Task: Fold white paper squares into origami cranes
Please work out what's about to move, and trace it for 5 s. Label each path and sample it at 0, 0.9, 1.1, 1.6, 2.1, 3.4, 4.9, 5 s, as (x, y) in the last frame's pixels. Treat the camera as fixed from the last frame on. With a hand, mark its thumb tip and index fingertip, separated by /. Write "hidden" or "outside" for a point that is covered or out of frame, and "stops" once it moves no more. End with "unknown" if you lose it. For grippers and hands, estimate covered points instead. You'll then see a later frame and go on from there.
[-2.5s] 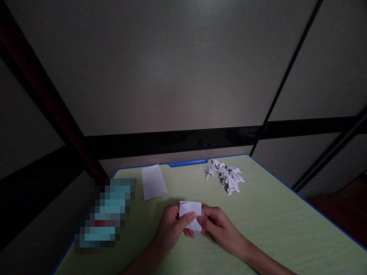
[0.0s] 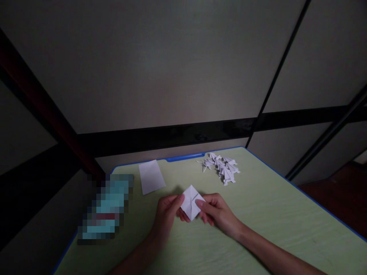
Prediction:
partly folded white origami paper: (192, 202) (189, 204) (188, 203) (187, 203) (188, 203) (189, 205) (188, 209) (190, 211)
left hand: (187, 196)/(189, 209) (194, 201)/(196, 206) (193, 200)/(196, 205) (193, 199)/(194, 207) (195, 206)/(195, 208) (192, 208)/(196, 210) (198, 210)/(198, 211) (198, 210)/(199, 213)
right hand: (196, 200)/(200, 219) (196, 207)/(203, 197) (196, 207)/(203, 197) (196, 206)/(201, 201) (196, 206)/(195, 205) (200, 208)/(199, 212) (191, 212)/(198, 219) (193, 211)/(200, 221)

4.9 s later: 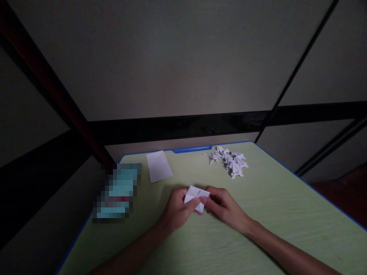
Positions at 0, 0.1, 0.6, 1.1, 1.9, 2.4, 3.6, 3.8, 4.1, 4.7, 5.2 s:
partly folded white origami paper: (197, 199) (198, 201) (200, 191) (199, 192) (202, 199) (201, 203) (204, 205) (205, 206) (204, 204) (203, 203) (201, 198)
left hand: (206, 200)/(206, 201) (206, 200)/(207, 203) (159, 177)/(164, 176) (161, 174)/(163, 176) (202, 181)/(205, 196) (206, 198)/(204, 206) (205, 204)/(205, 208) (208, 204)/(207, 208) (207, 202)/(206, 210) (208, 200)/(207, 208) (206, 198)/(205, 201)
right hand: (199, 201)/(206, 208) (202, 201)/(207, 210) (206, 193)/(212, 204) (204, 193)/(209, 204) (206, 197)/(211, 210) (208, 200)/(207, 200) (204, 198)/(206, 199) (203, 199)/(205, 198) (204, 193)/(206, 195) (203, 198)/(210, 199) (206, 193)/(210, 205)

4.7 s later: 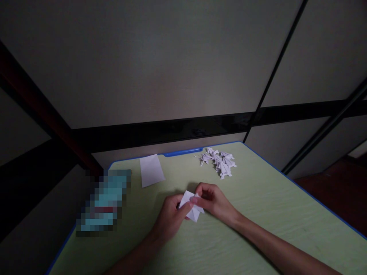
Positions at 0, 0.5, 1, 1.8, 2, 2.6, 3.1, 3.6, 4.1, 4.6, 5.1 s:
partly folded white origami paper: (192, 205) (189, 201) (188, 197) (189, 205) (189, 204) (187, 199) (186, 202) (186, 203) (186, 206) (187, 203) (186, 202)
left hand: (196, 203)/(196, 210) (194, 200)/(194, 203) (191, 195)/(192, 199) (196, 202)/(193, 207) (195, 202)/(193, 208) (192, 199)/(195, 200) (191, 198)/(195, 205) (193, 199)/(195, 204) (192, 204)/(193, 209) (193, 201)/(195, 208) (192, 199)/(194, 208)
right hand: (190, 200)/(198, 201) (193, 196)/(198, 208) (191, 199)/(193, 202) (192, 202)/(196, 198) (193, 202)/(195, 192) (195, 196)/(198, 199) (194, 201)/(194, 202) (197, 198)/(196, 201) (201, 203)/(196, 208) (193, 196)/(199, 200) (193, 194)/(198, 199)

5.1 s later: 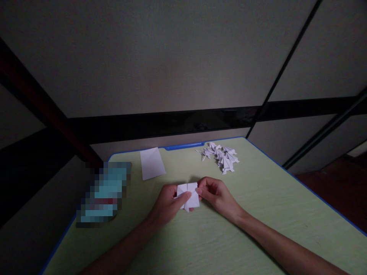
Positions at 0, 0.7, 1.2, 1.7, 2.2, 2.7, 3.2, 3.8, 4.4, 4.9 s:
partly folded white origami paper: (188, 196) (188, 194) (190, 197) (193, 198) (192, 197) (192, 199) (191, 190) (190, 188) (198, 190) (196, 195)
left hand: (194, 193)/(195, 202) (192, 191)/(193, 196) (194, 193)/(194, 198) (195, 195)/(196, 202) (197, 194)/(196, 201) (197, 193)/(194, 202) (193, 187)/(191, 194) (190, 186)/(187, 195) (190, 192)/(192, 190) (187, 203)/(200, 201)
right hand: (196, 189)/(200, 193) (192, 191)/(201, 199) (198, 194)/(193, 193) (193, 191)/(195, 191) (194, 185)/(198, 188) (191, 192)/(199, 196) (196, 184)/(202, 191) (195, 189)/(204, 181) (204, 189)/(206, 188) (204, 206)/(197, 209)

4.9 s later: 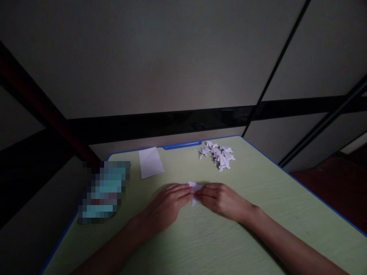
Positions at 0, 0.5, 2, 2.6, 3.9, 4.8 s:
left hand: (185, 199)/(197, 197) (188, 207)/(198, 202) (189, 206)/(200, 201) (193, 204)/(203, 207) (184, 198)/(185, 193) (185, 195)/(188, 195)
right hand: (201, 201)/(195, 205) (202, 201)/(198, 208) (195, 193)/(204, 192) (200, 194)/(205, 191) (196, 199)/(199, 190) (194, 203)/(191, 202)

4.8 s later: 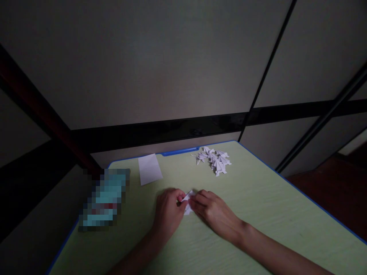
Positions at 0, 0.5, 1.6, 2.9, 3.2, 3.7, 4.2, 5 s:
partly folded white origami paper: (189, 202) (190, 200) (191, 201) (192, 201) (192, 203) (195, 207) (197, 210) (197, 213)
left hand: (183, 201)/(185, 201) (183, 199)/(189, 201) (189, 203)/(198, 204) (176, 212)/(195, 205) (173, 214)/(194, 209) (185, 240)/(198, 210) (187, 241)/(199, 214) (197, 264)/(201, 213)
right hand: (191, 209)/(189, 207) (193, 216)/(186, 201) (195, 215)/(187, 204) (198, 220)/(188, 205) (197, 222)/(189, 195) (194, 210)/(189, 189) (199, 207)/(200, 203) (203, 207)/(199, 195)

